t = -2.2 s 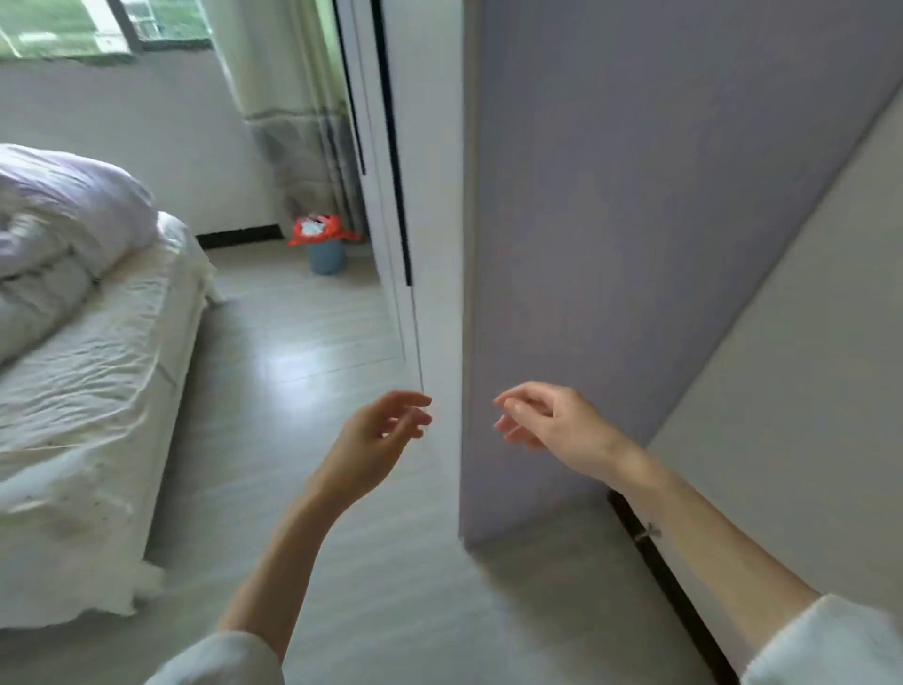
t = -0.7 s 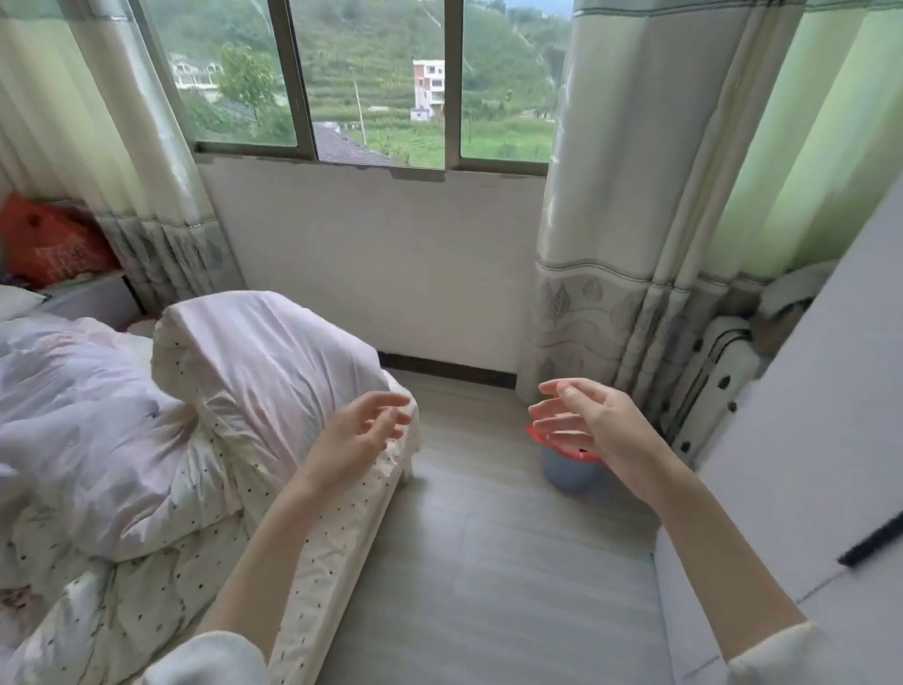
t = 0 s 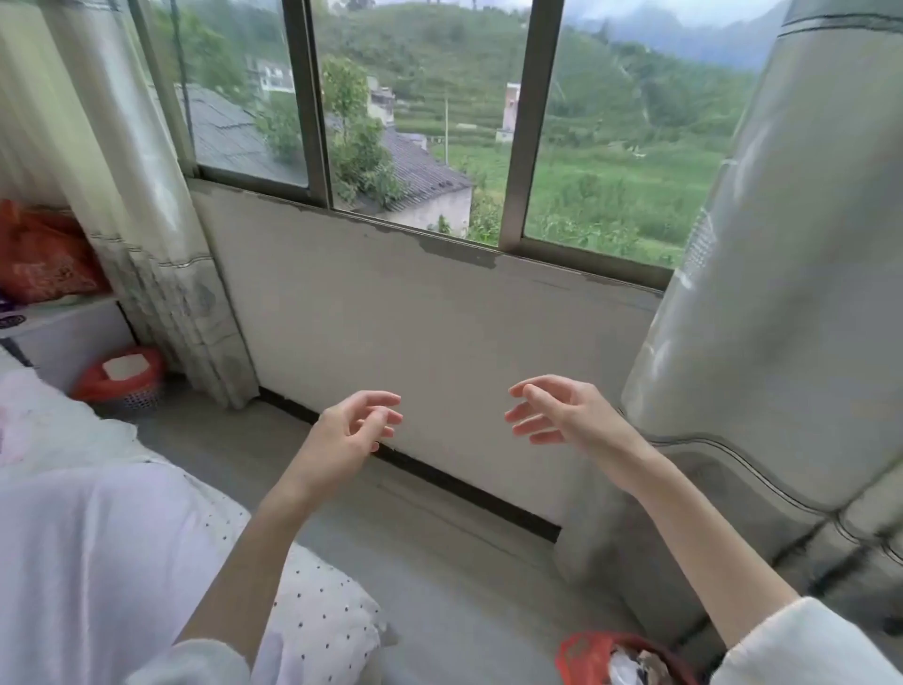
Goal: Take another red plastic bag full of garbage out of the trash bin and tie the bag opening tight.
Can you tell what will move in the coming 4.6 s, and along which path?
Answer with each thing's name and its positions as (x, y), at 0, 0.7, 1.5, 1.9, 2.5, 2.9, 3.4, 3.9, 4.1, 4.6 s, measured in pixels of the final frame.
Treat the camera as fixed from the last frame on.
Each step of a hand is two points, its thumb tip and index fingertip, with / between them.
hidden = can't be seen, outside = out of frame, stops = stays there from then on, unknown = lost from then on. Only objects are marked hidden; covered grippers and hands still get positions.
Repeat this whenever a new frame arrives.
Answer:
left hand: (384, 409)/(405, 402) (232, 256)/(243, 253) (78, 242)/(85, 239) (38, 274)/(47, 273) (103, 375)/(102, 375) (97, 385)/(103, 387) (97, 391)/(95, 390) (89, 365)/(85, 367) (91, 363)/(88, 366) (93, 379)/(92, 375)
right hand: (525, 385)/(505, 394) (293, 234)/(288, 240) (116, 205)/(111, 210) (74, 250)/(69, 253) (135, 347)/(133, 347) (151, 360)/(158, 353) (148, 362)/(149, 358) (151, 362)/(153, 358) (148, 363)/(150, 358) (146, 369)/(148, 373)

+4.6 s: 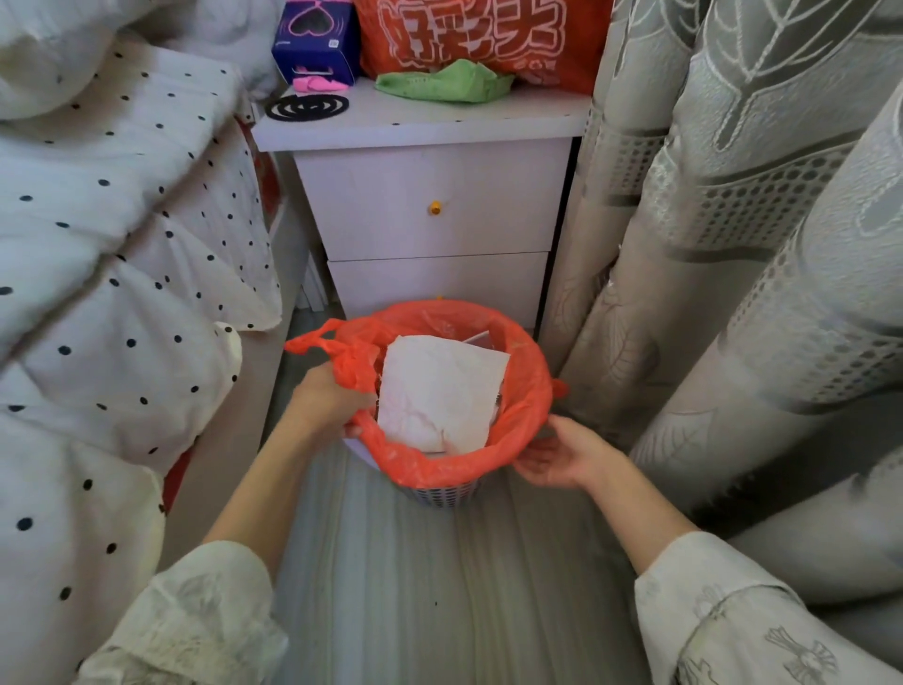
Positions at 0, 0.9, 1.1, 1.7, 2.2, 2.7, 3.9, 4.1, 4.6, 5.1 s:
red plastic garbage bag: (444, 395) (442, 394) (441, 387) (441, 393) (426, 362) (443, 348) (461, 366) (460, 369) (456, 358) (457, 301)
left hand: (370, 397)/(372, 382) (348, 382)/(341, 381) (350, 363)/(348, 365) (334, 307)/(334, 322) (335, 115)/(310, 79) (409, 125)/(393, 55) (435, 251)/(446, 245) (429, 256)/(441, 266) (424, 241)/(426, 243) (404, 151)/(400, 140)
right hand: (522, 419)/(520, 440) (573, 380)/(555, 382) (579, 310)/(563, 317) (497, 260)/(507, 276) (474, 109)/(485, 113) (479, 123)/(481, 142) (535, 254)/(529, 255) (534, 255)/(531, 271) (522, 230)/(515, 247) (532, 117)/(526, 142)

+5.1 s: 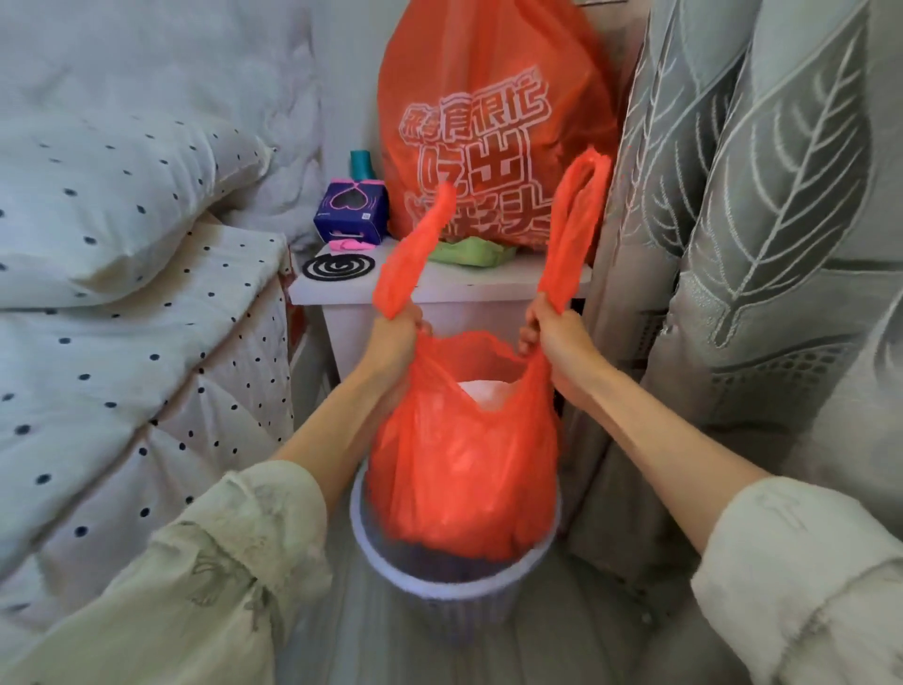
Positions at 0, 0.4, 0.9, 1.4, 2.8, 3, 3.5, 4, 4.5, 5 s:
red plastic garbage bag: (466, 455) (466, 430) outside outside outside outside outside outside outside outside
left hand: (421, 320)/(419, 317) (370, 238)/(384, 263) (395, 344)/(400, 390) (407, 649)/outside outside (404, 661)/outside outside outside (373, 626)/(359, 637) (368, 652)/(357, 671)
right hand: (535, 295)/(530, 319) (562, 214)/(542, 255) (566, 340)/(566, 388) (506, 628)/outside outside (510, 658)/outside (479, 682)/outside outside outside (523, 649)/outside

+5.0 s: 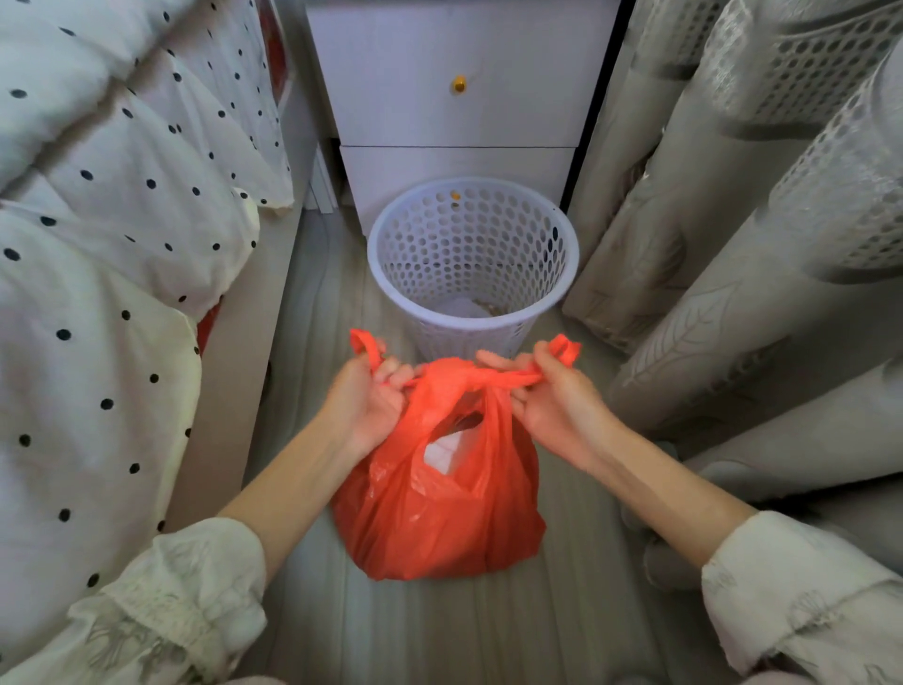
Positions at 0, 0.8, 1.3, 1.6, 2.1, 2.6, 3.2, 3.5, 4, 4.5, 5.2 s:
red plastic garbage bag: (440, 487) (480, 446) (474, 457) (461, 451) (497, 491) (483, 494) (493, 481) (488, 486) (479, 491) (476, 481) (473, 497)
left hand: (389, 345)/(381, 348) (333, 360)/(351, 354) (425, 340)/(440, 367) (392, 344)/(409, 371) (429, 342)/(436, 355) (431, 295)/(456, 315) (491, 398)/(481, 426) (463, 361)/(461, 419) (495, 443)/(496, 419) (483, 436)/(485, 429) (483, 430)/(488, 433)
right hand: (526, 343)/(512, 367) (630, 371)/(610, 394) (542, 360)/(523, 394) (571, 365)/(563, 388) (516, 379)/(500, 384) (450, 440)/(460, 455) (506, 378)/(501, 405) (500, 399)/(499, 414) (496, 403)/(506, 408) (492, 444)/(499, 437) (486, 409)/(486, 403)

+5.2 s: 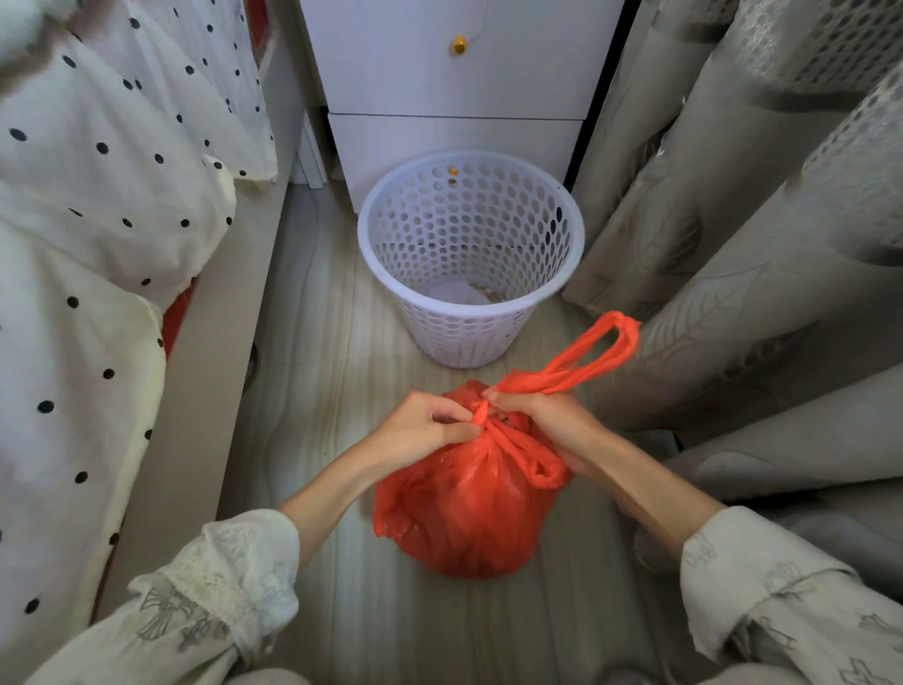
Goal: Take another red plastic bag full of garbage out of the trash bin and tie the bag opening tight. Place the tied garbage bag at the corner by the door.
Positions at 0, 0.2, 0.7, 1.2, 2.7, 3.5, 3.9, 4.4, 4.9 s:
left hand: (479, 424)/(484, 427) (476, 415)/(469, 409) (481, 412)/(484, 408) (481, 418)/(482, 420) unknown
right hand: (483, 402)/(483, 396) (484, 406)/(490, 402) (483, 406)/(488, 396) (490, 408)/(507, 409) unknown

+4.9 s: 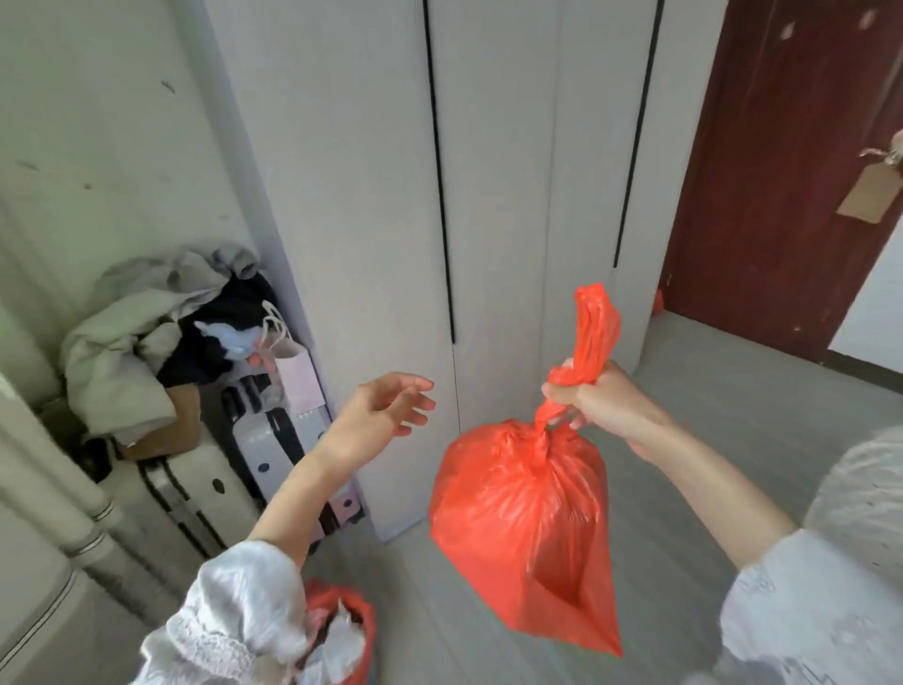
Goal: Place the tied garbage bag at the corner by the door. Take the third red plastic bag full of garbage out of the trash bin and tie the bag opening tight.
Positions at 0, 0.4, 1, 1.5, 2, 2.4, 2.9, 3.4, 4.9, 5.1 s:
red plastic garbage bag: (526, 523) (569, 350) (719, 250) (743, 226) (772, 207) (730, 208) (679, 226) (641, 271) (650, 273) (650, 273)
left hand: (415, 386)/(435, 387) (519, 284)/(532, 288) (669, 203)/(678, 206) (721, 202)/(729, 204) (738, 190)/(742, 193) (706, 199)/(711, 197) (654, 217)/(658, 215) (629, 265)/(630, 267) (672, 208)/(670, 206) (699, 195)/(693, 198)
right hand: (541, 387)/(551, 393) (615, 286)/(617, 283) (744, 202)/(748, 199) (769, 198)/(770, 196) (770, 191)/(776, 187) (731, 200)/(736, 195) (680, 219)/(682, 219) (641, 267)/(642, 263) (662, 201)/(663, 203) (690, 189)/(693, 191)

